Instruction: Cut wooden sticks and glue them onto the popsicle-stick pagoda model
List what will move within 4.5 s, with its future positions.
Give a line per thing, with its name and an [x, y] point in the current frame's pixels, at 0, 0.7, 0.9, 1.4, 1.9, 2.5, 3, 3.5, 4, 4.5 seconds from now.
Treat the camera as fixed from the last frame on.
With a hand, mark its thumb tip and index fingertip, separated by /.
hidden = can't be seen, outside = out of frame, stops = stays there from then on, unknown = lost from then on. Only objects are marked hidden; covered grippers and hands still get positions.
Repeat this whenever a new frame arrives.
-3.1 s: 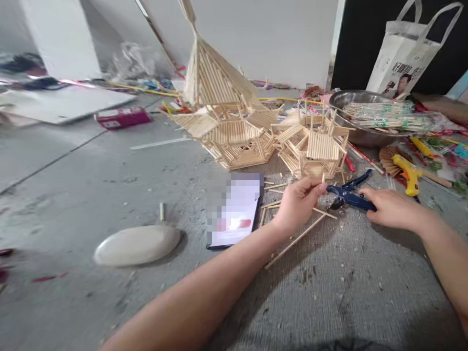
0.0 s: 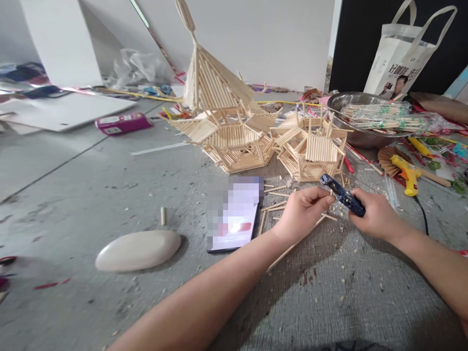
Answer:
blue cutting shears: [344, 195] [342, 195] [343, 195] [342, 196] [344, 197] [361, 177] [342, 195] stops
right hand: [351, 211]/[350, 208] [353, 212]/[344, 190] [353, 212]/[344, 190] [354, 212]/[346, 194] [353, 212]/[353, 208] [363, 198]/[355, 181] [354, 211]/[345, 189] [354, 210]/[345, 191] [354, 212]/[350, 202] [352, 210]/[350, 203]

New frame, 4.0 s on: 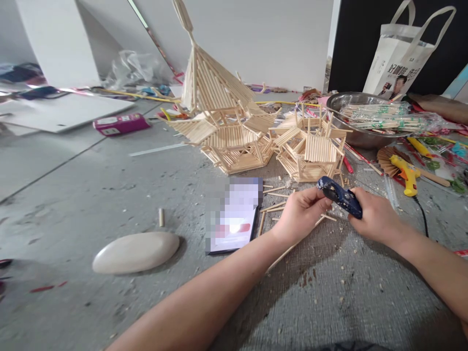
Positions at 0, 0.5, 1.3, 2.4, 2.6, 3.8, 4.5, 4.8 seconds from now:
blue cutting shears: [341, 198] [340, 197] [346, 200] [350, 203] stops
short wooden stick: hidden hidden [329, 177] [338, 162] stops
left hand: [332, 203]/[334, 206] [332, 202]/[331, 210] [331, 181]/[328, 196] [342, 163]/[338, 172] [343, 161]/[340, 170] [343, 163]/[338, 169] [341, 159]/[336, 170] [340, 159]/[335, 169]
right hand: [353, 213]/[349, 202] [351, 211]/[349, 204] [347, 217]/[345, 190] [341, 160]/[332, 158] [346, 158]/[338, 151] [343, 158]/[336, 159] stops

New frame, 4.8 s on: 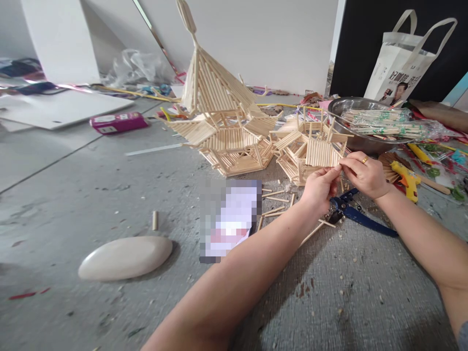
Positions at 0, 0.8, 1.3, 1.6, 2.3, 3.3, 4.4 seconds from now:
short wooden stick: [340, 167] [339, 193] [332, 193] stops
yellow hot glue gun: [407, 177] [412, 165] [414, 159] [406, 169] [395, 190] [394, 191] hidden
left hand: [341, 165]/[336, 175] [341, 199]/[337, 206] [335, 199]/[331, 207] stops

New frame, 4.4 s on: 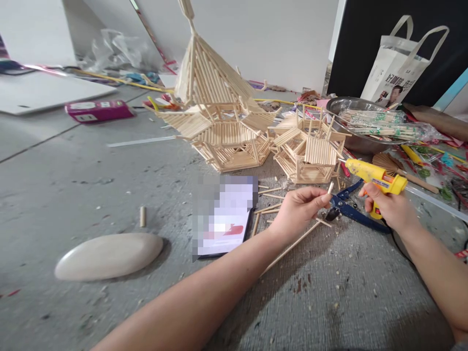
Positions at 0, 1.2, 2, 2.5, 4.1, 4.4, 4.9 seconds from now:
short wooden stick: [330, 189] [330, 189] [331, 190] [331, 189] [336, 174] [340, 168] [339, 165]
yellow hot glue gun: hidden [370, 177] [371, 178] [371, 179] [400, 177] [402, 177] [405, 177]
left hand: [332, 197]/[329, 203] [333, 198]/[331, 204] [333, 197]/[330, 204] [333, 197]/[330, 204] [338, 179]/[336, 188] [343, 171]/[341, 178] [342, 168]/[340, 173]

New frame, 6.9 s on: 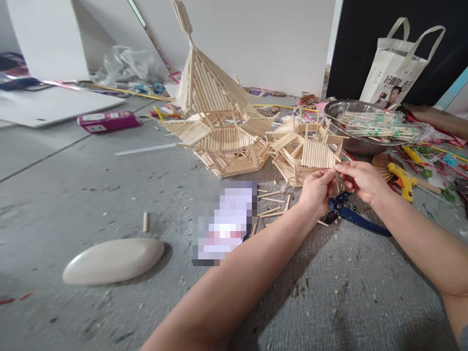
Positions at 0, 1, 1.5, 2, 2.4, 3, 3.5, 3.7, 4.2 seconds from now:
right hand: [334, 166]/[339, 171] [341, 162]/[335, 162] [341, 162]/[335, 162] [342, 162]/[334, 163] [342, 162]/[335, 163] [342, 162]/[334, 164] [341, 166]/[334, 157] [342, 168]/[333, 164] [341, 168]/[332, 165]

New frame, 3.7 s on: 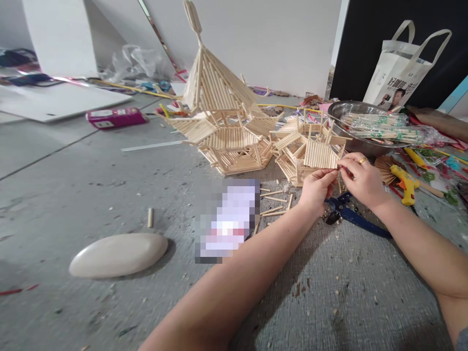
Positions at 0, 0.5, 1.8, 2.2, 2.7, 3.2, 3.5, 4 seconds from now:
blue cutting shears: [347, 212] [347, 212] [347, 212] [347, 212] [347, 212] [342, 210] [353, 220] [353, 220]
left hand: [340, 172]/[337, 175] [340, 168]/[336, 176] [340, 170]/[337, 174] [342, 178]/[343, 180] [330, 198]/[329, 203] [310, 215]/[311, 222] [310, 214]/[309, 220] [322, 202]/[325, 206]
right hand: [345, 169]/[336, 165] [344, 169]/[335, 165] [346, 170]/[339, 155] [350, 174]/[345, 163] [338, 201]/[337, 202] [349, 218]/[352, 222] [342, 196]/[337, 196] [336, 192]/[335, 195]

